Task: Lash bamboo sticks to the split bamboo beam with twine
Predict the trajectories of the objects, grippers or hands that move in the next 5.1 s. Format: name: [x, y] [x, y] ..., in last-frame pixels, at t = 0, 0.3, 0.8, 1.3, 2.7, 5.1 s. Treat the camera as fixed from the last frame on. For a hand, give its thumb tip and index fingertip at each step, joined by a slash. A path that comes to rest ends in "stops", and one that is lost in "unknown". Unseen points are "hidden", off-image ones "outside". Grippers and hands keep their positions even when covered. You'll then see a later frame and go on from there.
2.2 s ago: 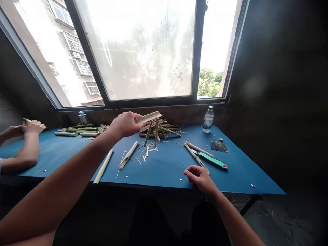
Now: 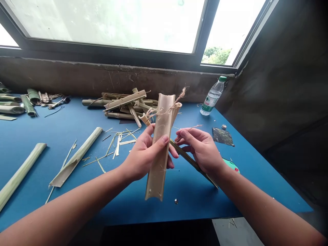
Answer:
split bamboo beam with tied-on legs: [160, 146] [149, 138] [158, 107] [161, 109] [162, 112] [159, 125]
thin green bamboo stick with node: [194, 163] [193, 153] [186, 141] [202, 120] hidden hidden
left hand: [171, 136]/[169, 133] [153, 111]/[164, 120] [170, 62]/[184, 96] [177, 73]/[177, 73] [188, 87]/[180, 102] [180, 79]/[183, 88]
right hand: [181, 130]/[177, 136] [187, 113]/[182, 117] [184, 91]/[175, 95] [193, 85]/[182, 89] [183, 96]/[182, 96] [179, 118]/[176, 117]

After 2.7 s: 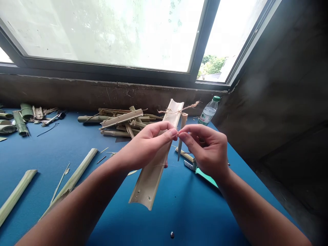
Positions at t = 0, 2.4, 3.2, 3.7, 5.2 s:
split bamboo beam with tied-on legs: [158, 154] [155, 164] [155, 170] [156, 171] [151, 163]
left hand: [183, 131]/[176, 141] [175, 125]/[179, 120] [182, 128]/[182, 123] [186, 134]/[182, 123] [166, 118]/[180, 129]
right hand: [179, 135]/[178, 134] [175, 154]/[172, 154] [173, 161]/[172, 159] [172, 157]/[175, 159] [172, 161]/[168, 159]

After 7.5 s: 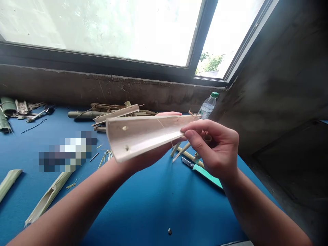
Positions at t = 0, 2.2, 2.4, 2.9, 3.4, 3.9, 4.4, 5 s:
split bamboo beam with tied-on legs: [154, 133] [152, 130] [152, 132] [151, 127] [153, 115] [226, 68] [157, 153] [154, 159]
thin green bamboo stick with node: hidden [172, 148] [175, 156] [172, 155] [183, 160] hidden [162, 194] [167, 194]
right hand: [188, 134]/[183, 134] [176, 135]/[175, 132] [177, 135]/[176, 133] [176, 136]/[174, 135] [180, 137]/[179, 135] [248, 119]/[237, 110] [154, 143]/[153, 141] [150, 151]/[150, 151]

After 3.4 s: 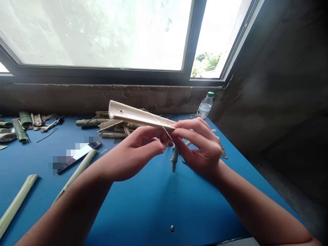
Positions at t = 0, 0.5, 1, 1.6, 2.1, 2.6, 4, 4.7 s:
split bamboo beam with tied-on legs: [146, 118] [186, 80] [157, 154] [155, 160] [156, 162] [157, 163] stops
thin green bamboo stick with node: [175, 157] hidden [163, 192] [168, 192] [160, 192] [164, 194] [163, 191] [139, 189]
left hand: [165, 144]/[171, 139] [198, 159]/[201, 144] [158, 149]/[156, 150] [152, 150]/[151, 152] [150, 149]/[150, 151] [153, 154]/[153, 152] [152, 152]/[153, 155] [152, 153]/[153, 156]
right hand: [173, 137]/[170, 134] [208, 116]/[202, 110] [153, 144]/[152, 142] [150, 152]/[151, 153] [154, 148]/[154, 154] [153, 154]/[153, 157] [154, 150]/[155, 152] [156, 150]/[156, 152]

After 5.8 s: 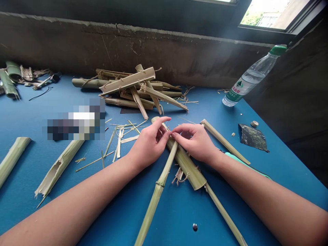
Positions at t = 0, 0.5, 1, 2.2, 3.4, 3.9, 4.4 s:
thin green bamboo stick with node: [159, 188] [157, 188] [156, 185] [156, 186] [155, 182] [154, 184] [156, 182]
left hand: [171, 133]/[174, 125] [173, 132]/[172, 132] [173, 135]/[174, 134] [175, 138]/[178, 139] [174, 138]/[175, 140] stops
right hand: [173, 134]/[169, 136] [172, 135]/[171, 139] [174, 134]/[172, 137] [173, 131]/[173, 135] [179, 137]/[178, 140] [177, 140]/[177, 142] [176, 133]/[176, 135]

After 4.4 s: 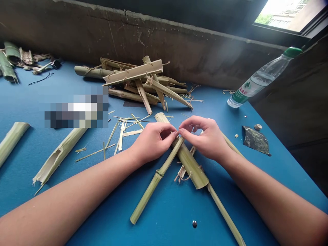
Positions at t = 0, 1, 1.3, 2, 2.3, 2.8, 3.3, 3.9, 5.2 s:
thin green bamboo stick with node: [158, 177] [156, 173] [154, 172] [153, 172] [153, 172] [151, 169] [150, 166] [148, 168] [146, 165]
right hand: [181, 130]/[180, 132] [180, 129]/[180, 130] [178, 130]/[176, 129] [182, 131]/[180, 127] [181, 133]/[176, 133] [181, 131]/[178, 134] [180, 129]/[180, 136] [180, 133]/[181, 135] [185, 135]/[188, 139]

